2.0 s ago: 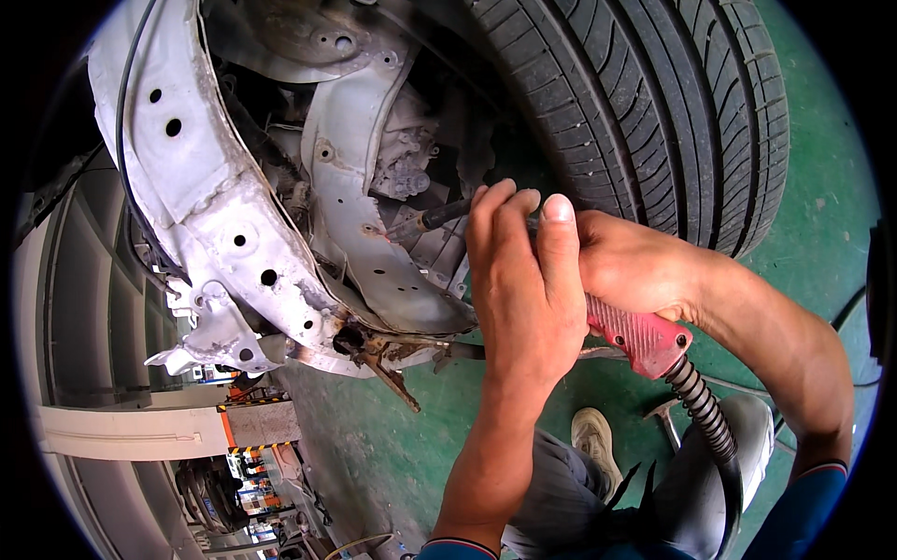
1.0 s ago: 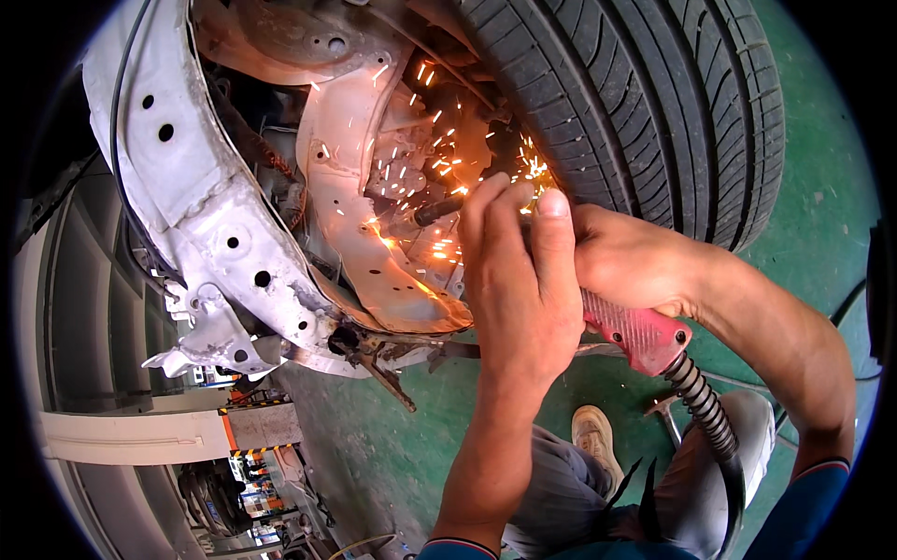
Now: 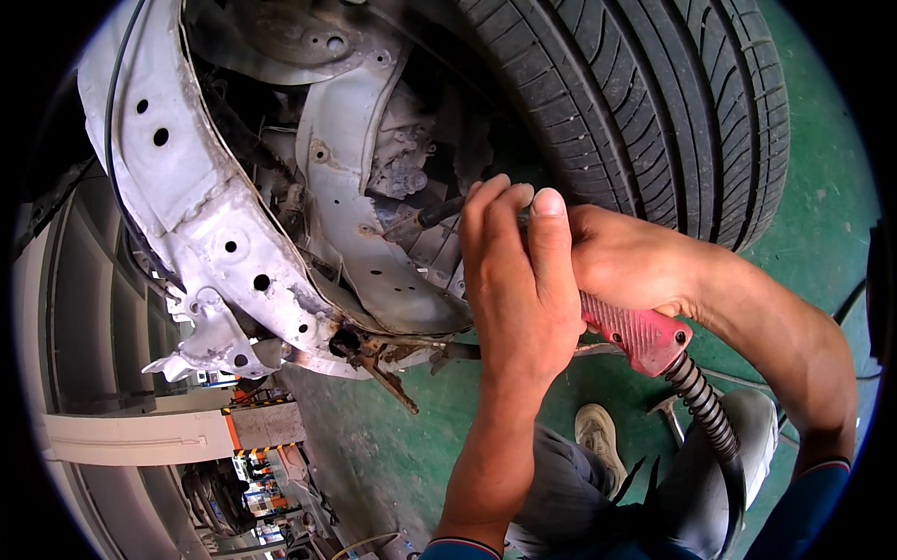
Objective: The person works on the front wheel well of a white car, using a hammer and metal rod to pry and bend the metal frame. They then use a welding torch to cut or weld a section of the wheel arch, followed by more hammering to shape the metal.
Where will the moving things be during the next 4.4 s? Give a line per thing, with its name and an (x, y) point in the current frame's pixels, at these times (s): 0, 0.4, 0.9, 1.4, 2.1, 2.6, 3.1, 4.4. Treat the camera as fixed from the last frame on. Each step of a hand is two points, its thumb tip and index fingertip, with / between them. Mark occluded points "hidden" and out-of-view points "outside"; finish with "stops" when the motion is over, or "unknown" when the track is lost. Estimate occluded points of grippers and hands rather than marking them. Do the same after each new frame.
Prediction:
red-handled welding torch: (612, 321) (612, 320) (614, 321) (637, 329) (639, 338) (616, 330) stops
left hand: (550, 199)/(530, 196) (547, 198)/(533, 197) (545, 199)/(533, 198) (591, 212)/(546, 173) (595, 225)/(558, 181) (557, 216)/(531, 192) stops
right hand: (535, 263)/(532, 285) (535, 274)/(514, 273) (533, 272)/(518, 275) (556, 270)/(549, 278) (561, 269)/(560, 275) (539, 263)/(538, 282) (538, 274)/(533, 282) (532, 257)/(541, 283)

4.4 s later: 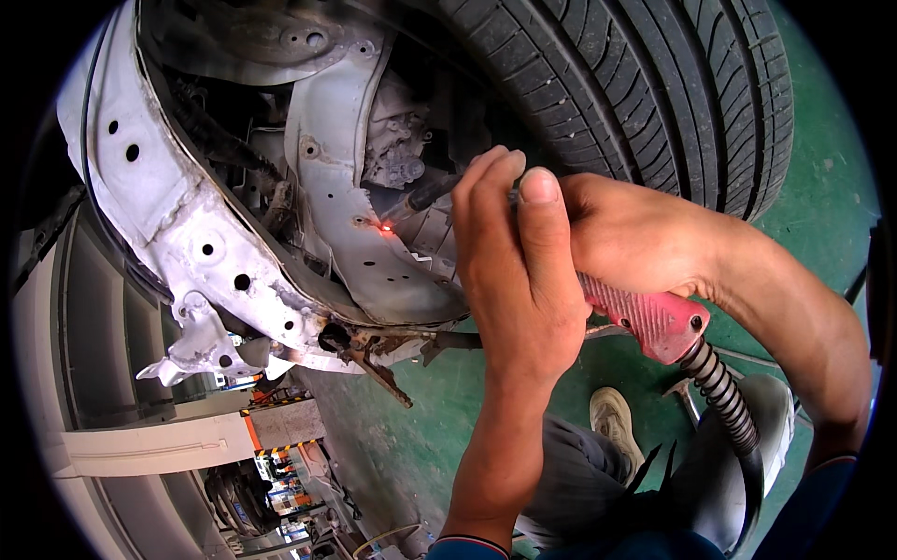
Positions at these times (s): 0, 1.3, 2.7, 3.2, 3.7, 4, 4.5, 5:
red-handled welding torch: (621, 305) hidden (852, 418) (852, 418) (852, 418) hidden hidden hidden
metal-handled hammer: (688, 403) (688, 403) (688, 403) (688, 397) (546, 316) (498, 226) (453, 256) (467, 221)
left hand: (539, 183)/(515, 160) (563, 365)/(553, 352) (469, 490)/(467, 480) (617, 477)/(610, 440) (367, 429)/(358, 405) (341, 394)/(321, 379) (332, 392)/(301, 388) (335, 385)/(309, 379)

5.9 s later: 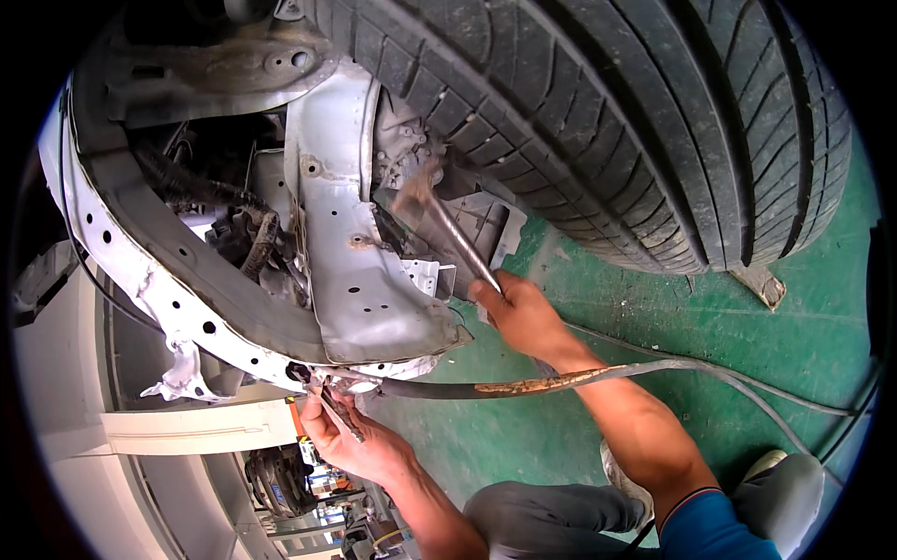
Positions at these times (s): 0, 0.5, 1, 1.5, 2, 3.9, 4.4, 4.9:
metal-handled hammer: (454, 238) (446, 209) (485, 163) (494, 173) (488, 177) (441, 203) (476, 212) (483, 236)
rusty ground clamp with cable: (334, 392) (333, 393) (333, 397) (333, 398) (335, 391) (322, 400) (540, 381) hidden
left hand: (327, 394)/(324, 393) (330, 395)/(321, 390) (330, 401)/(315, 392) (332, 401)/(316, 390) (331, 398)/(316, 384) (316, 403)/(297, 394) (321, 394)/(325, 387) (310, 389)/(314, 382)
right hand: (475, 285)/(486, 299) (466, 257)/(479, 278) (483, 208)/(489, 238) (495, 208)/(498, 234) (467, 225)/(478, 251) (457, 249)/(472, 268) (474, 236)/(488, 263) (500, 285)/(517, 282)

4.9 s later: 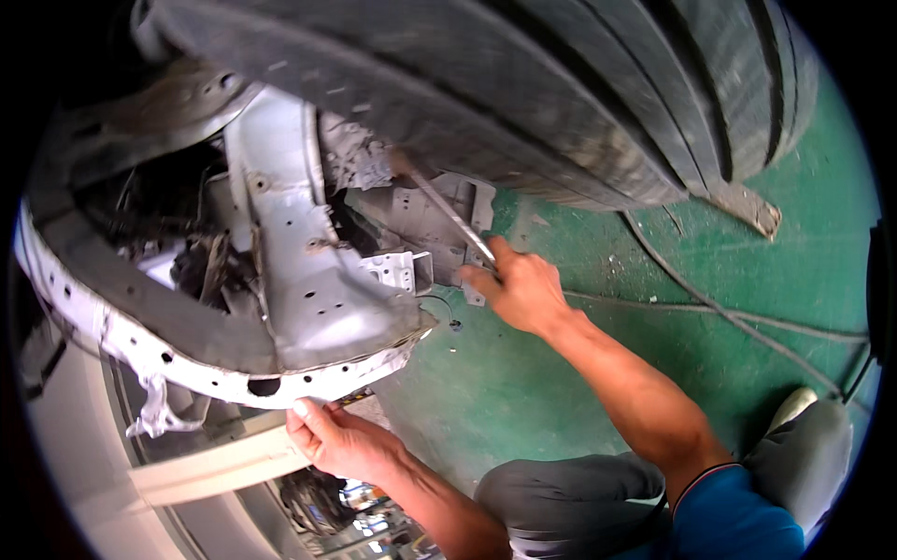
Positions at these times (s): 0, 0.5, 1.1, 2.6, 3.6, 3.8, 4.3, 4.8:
metal-handled hammer: (448, 211) (404, 212) (422, 196) (437, 223) (424, 237) (444, 228) (413, 210) (427, 218)
right hand: (476, 261)/(495, 254) (410, 240)/(426, 254) (444, 231)/(462, 242) (469, 240)/(477, 224) (453, 243)/(448, 229) (464, 237)/(458, 225) (453, 232)/(450, 222) (461, 217)/(459, 214)

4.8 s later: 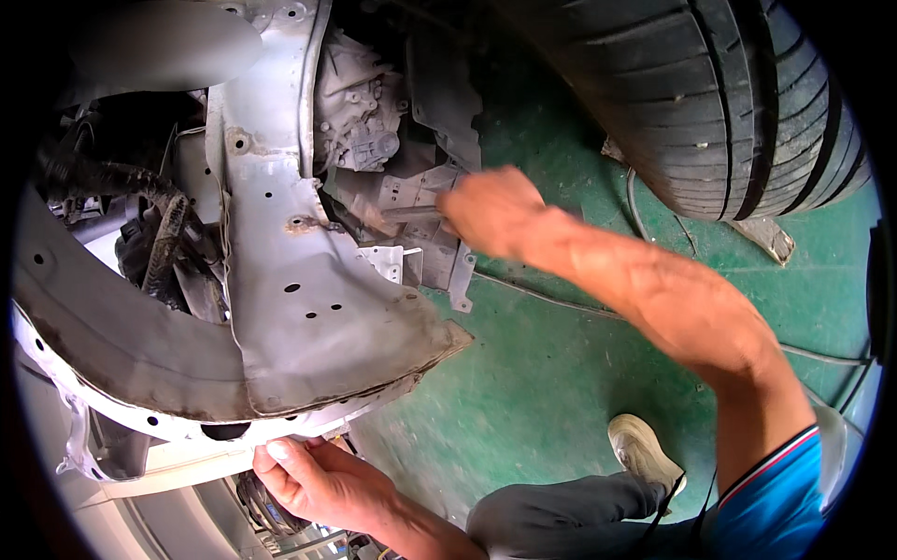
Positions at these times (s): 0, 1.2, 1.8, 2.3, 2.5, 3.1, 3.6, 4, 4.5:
metal-handled hammer: (423, 213) (419, 234) (399, 239) (396, 244) (456, 246) (405, 210) (417, 242) (450, 252) (418, 222)
left hand: (264, 451)/(277, 437) (269, 441)/(269, 432) (264, 443)/(268, 436) (267, 443)/(268, 429) (264, 450)/(267, 432) (271, 445)/(270, 434) (265, 442)/(266, 428) (264, 446)/(260, 430) (274, 437)/(275, 420)
right hand: (464, 214)/(459, 212) (455, 257)/(449, 227) (405, 258)/(403, 268) (402, 273)/(400, 247) (428, 261)/(431, 260) (408, 248)/(411, 249) (415, 265)/(416, 261) (434, 263)/(438, 250) (427, 285)/(424, 274)

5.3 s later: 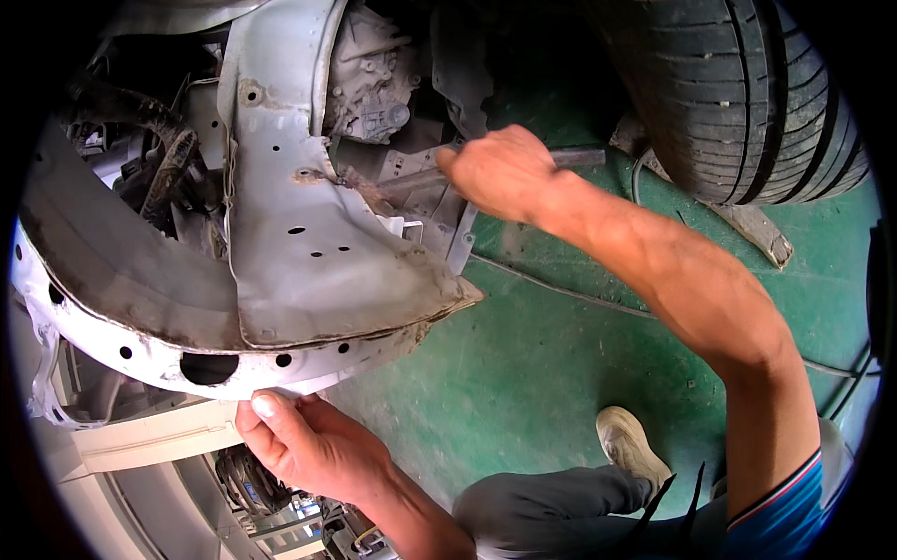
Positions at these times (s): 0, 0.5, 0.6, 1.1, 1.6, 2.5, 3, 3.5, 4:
metal-handled hammer: (428, 178) (469, 218) (449, 188) (433, 158) (456, 159) (424, 175) (445, 199) (447, 233) (501, 243)
right hand: (469, 173)/(468, 172) (489, 211)/(480, 208) (479, 196)/(476, 194) (477, 184)/(478, 183) (500, 171)/(497, 172) (455, 191)/(454, 184) (485, 205)/(489, 207) (478, 228)/(479, 231) (533, 242)/(532, 244)

